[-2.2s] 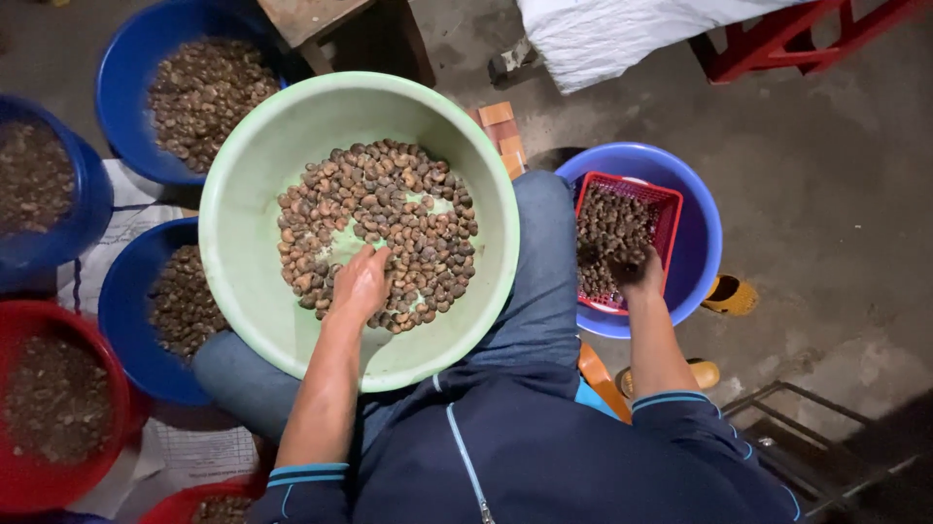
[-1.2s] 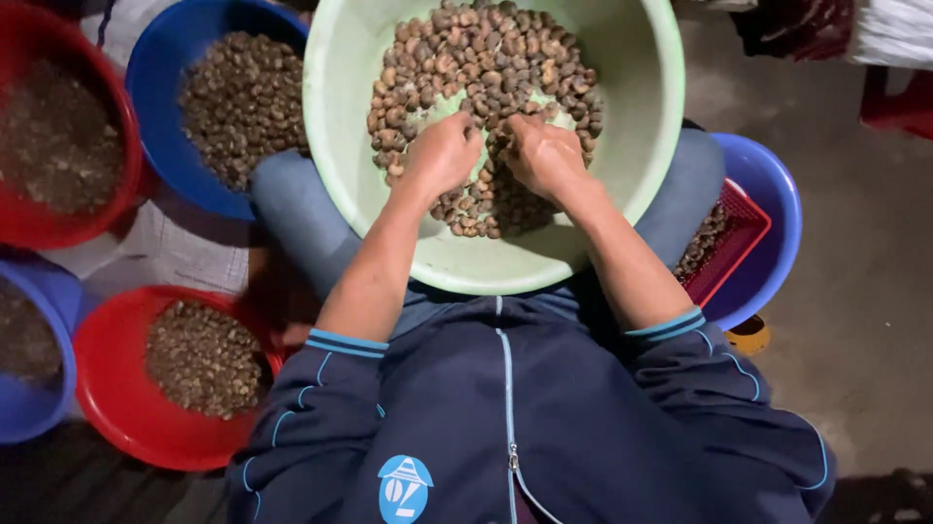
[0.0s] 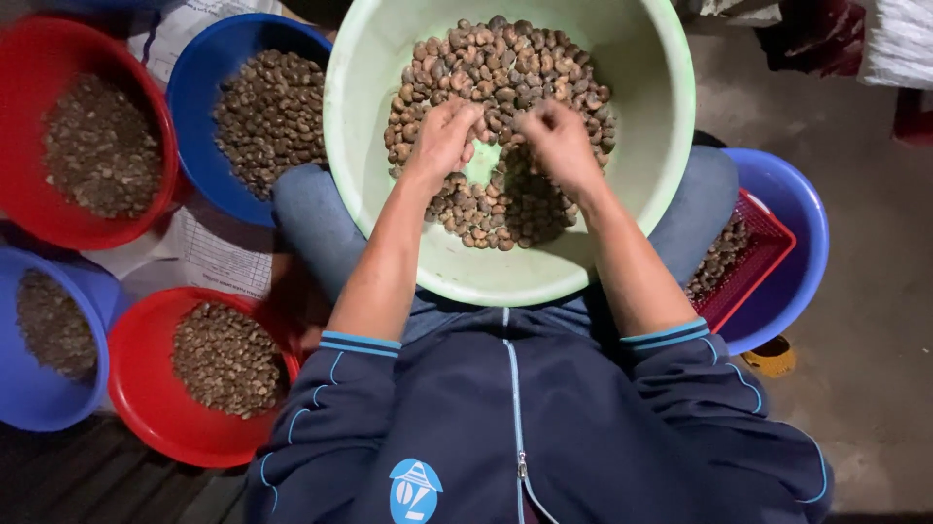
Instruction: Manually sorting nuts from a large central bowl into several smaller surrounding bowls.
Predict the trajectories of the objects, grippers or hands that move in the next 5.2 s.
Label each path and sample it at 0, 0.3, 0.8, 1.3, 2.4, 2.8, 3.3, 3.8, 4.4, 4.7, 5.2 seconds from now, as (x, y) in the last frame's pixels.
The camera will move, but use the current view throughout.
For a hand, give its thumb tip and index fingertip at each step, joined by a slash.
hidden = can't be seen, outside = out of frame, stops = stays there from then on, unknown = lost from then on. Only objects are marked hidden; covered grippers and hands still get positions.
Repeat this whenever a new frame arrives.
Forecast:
handful of brown nuts: hidden hidden hidden hidden hidden hidden hidden hidden (507, 155) (576, 143) (727, 274)
left hand: (476, 116)/(482, 125) (473, 125)/(475, 115) (475, 127)/(472, 118) (488, 138)/(487, 129) (475, 122)/(480, 128) (493, 124)/(498, 120) (494, 147)/(489, 143) (494, 141)/(491, 136) (525, 145)/(528, 128) (501, 132)/(502, 128) (526, 204)/(527, 186)
right hand: (524, 119)/(530, 126) (504, 166)/(520, 149) (502, 169)/(518, 152) (532, 103)/(532, 107) (521, 120)/(521, 122) (582, 74)/(566, 101) (516, 145)/(524, 134) (515, 129)/(522, 137) (526, 111)/(504, 130) (593, 101)/(578, 123) (755, 247)/(752, 252)

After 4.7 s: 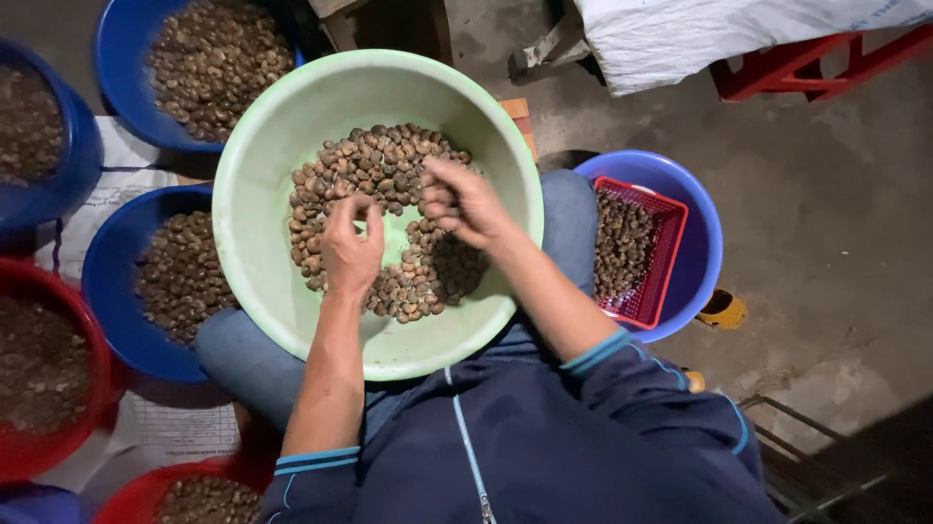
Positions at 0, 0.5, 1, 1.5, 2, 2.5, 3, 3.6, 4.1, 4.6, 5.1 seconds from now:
handful of brown nuts: (437, 196) (633, 249) hidden hidden hidden hidden hidden hidden hidden hidden hidden
left hand: (375, 209)/(375, 205) (432, 256)/(427, 241) (415, 258)/(411, 234) (394, 238)/(396, 225) (373, 232)/(373, 225) (379, 237)/(372, 228) (357, 203)/(364, 199) (392, 238)/(379, 240) (373, 213)/(372, 227) (380, 219)/(380, 227) (405, 251)/(395, 243)
right hand: (434, 160)/(433, 180) (644, 219)/(643, 224) (628, 216)/(643, 213) (428, 224)/(422, 208) (415, 239)/(403, 230) (398, 223)/(406, 215) (404, 210)/(414, 205) (402, 199)/(406, 198) (397, 219)/(409, 213) (401, 178)/(403, 182) (404, 208)/(413, 200)

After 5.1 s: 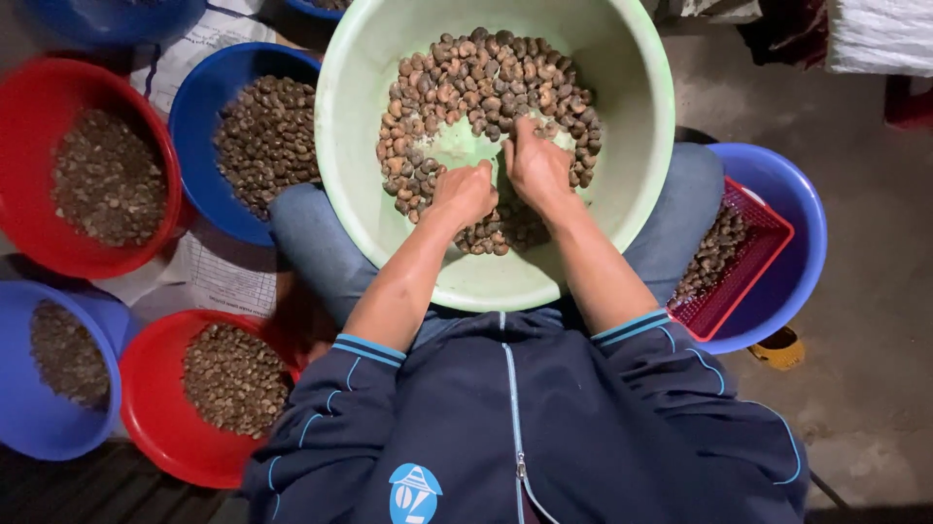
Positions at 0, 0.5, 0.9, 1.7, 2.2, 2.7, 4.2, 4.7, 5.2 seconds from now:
handful of brown nuts: hidden (454, 150) (464, 132) (455, 138) (428, 192) (438, 196) (443, 174) (439, 161) (441, 164)
left hand: (487, 189)/(479, 177) (459, 116)/(469, 123) (478, 126)/(478, 121) (462, 107)/(461, 119) (451, 182)/(435, 178) (458, 192)/(444, 186) (455, 166)/(450, 165) (447, 130)/(449, 124) (444, 131)/(443, 130)
right hand: (503, 142)/(514, 137) (499, 141)/(509, 137) (555, 89)/(534, 99) (496, 149)/(497, 139) (517, 106)/(508, 117) (480, 176)/(486, 176) (469, 200)/(469, 185) (474, 202)/(470, 183) (465, 163)/(462, 176)

